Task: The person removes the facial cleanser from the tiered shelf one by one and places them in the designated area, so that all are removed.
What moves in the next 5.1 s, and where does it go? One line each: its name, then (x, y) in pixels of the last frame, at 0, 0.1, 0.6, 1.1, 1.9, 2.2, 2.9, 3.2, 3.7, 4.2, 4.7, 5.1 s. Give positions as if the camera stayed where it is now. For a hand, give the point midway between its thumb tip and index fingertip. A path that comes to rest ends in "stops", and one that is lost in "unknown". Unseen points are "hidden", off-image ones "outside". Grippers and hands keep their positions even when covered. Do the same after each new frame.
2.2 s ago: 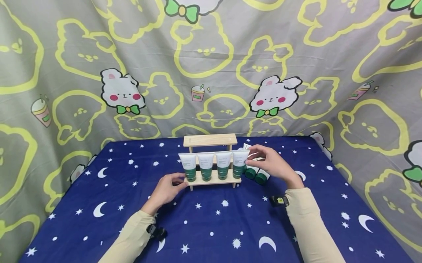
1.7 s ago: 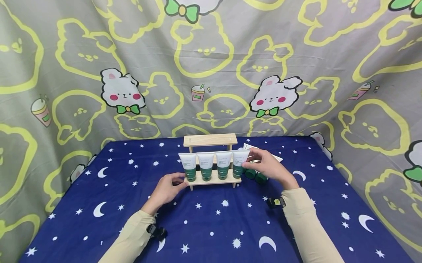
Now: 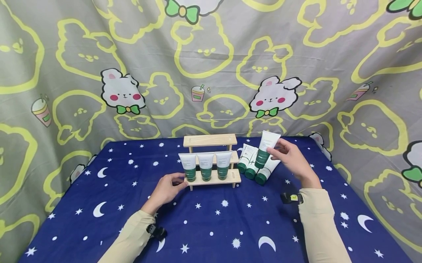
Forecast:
white and green cleanser tube: (266, 148) (268, 148) (279, 145) (285, 152) (280, 169) (280, 169) (277, 166) stops
right hand: (269, 147) (271, 146) (281, 144) (291, 148) (289, 162) (289, 164) (282, 165) (279, 163) (277, 161) (272, 150) (257, 146) (244, 151)

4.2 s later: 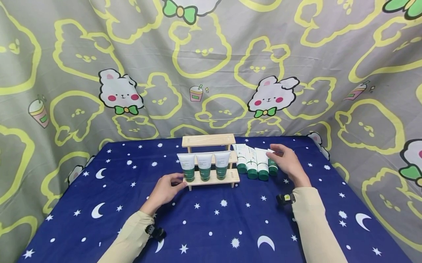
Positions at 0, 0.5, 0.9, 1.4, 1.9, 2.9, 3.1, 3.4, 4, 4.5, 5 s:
white and green cleanser tube: (222, 165) (222, 165) (222, 165) (222, 165) (222, 165) (222, 163) (223, 164) (225, 163) (238, 153) (252, 146) (268, 141)
right hand: (270, 150) (256, 146) (242, 151) (229, 160) (224, 165) (225, 162) (224, 165) (226, 163) (240, 153) (254, 145) (270, 140)

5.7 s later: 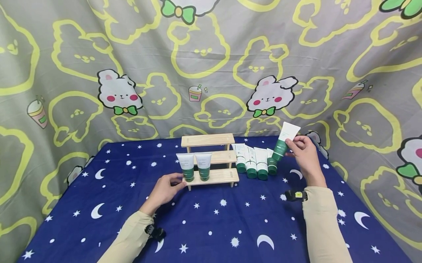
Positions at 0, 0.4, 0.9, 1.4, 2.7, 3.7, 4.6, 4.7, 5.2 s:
white and green cleanser tube: (286, 140) (289, 144) (286, 152) (285, 159) (283, 165) stops
right hand: (291, 140) (295, 144) (292, 150) (290, 157) (288, 162) (278, 143) (243, 145) (238, 146) (221, 158)

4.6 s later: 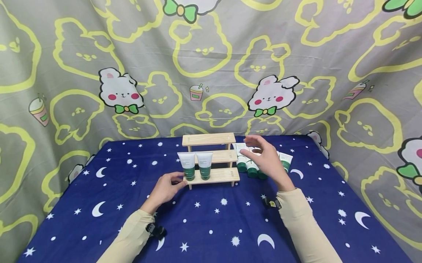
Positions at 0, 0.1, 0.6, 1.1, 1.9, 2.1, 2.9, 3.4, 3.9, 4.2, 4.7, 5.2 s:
white and green cleanser tube: (204, 165) (204, 165) (204, 165) (204, 165) (205, 165) (206, 165) (224, 149) (241, 140) (260, 133) (268, 131) (284, 132) (295, 134)
right hand: (244, 144) (240, 146) (222, 157) (212, 166) (206, 168) (206, 168) (224, 152) (242, 143) (259, 137) (269, 135) (283, 136) (293, 138)

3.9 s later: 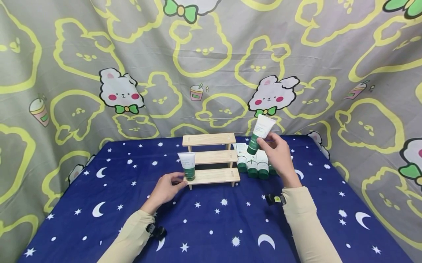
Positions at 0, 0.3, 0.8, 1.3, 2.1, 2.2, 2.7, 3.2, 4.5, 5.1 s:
white and green cleanser tube: (260, 133) (268, 131) (285, 132) (295, 134) (308, 144) (307, 145) (302, 157) (297, 164) (295, 167) (296, 167)
right hand: (260, 137) (269, 135) (283, 136) (294, 138) (310, 146) (309, 147) (310, 155) (307, 162) (302, 158) (293, 139)

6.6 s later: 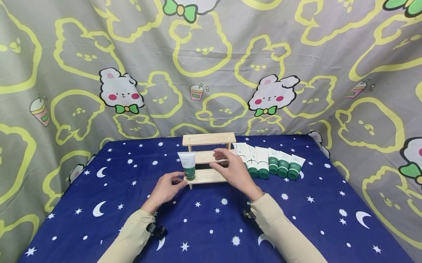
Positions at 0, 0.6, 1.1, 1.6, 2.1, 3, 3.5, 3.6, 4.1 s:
white and green cleanser tube: (188, 165) (188, 165) (188, 166) (189, 164) (211, 148) (267, 130) (296, 131) (300, 132) (310, 144)
right hand: (212, 158) (194, 164) (190, 165) (192, 164) (215, 149) (275, 130) (303, 130) (308, 131) (319, 142)

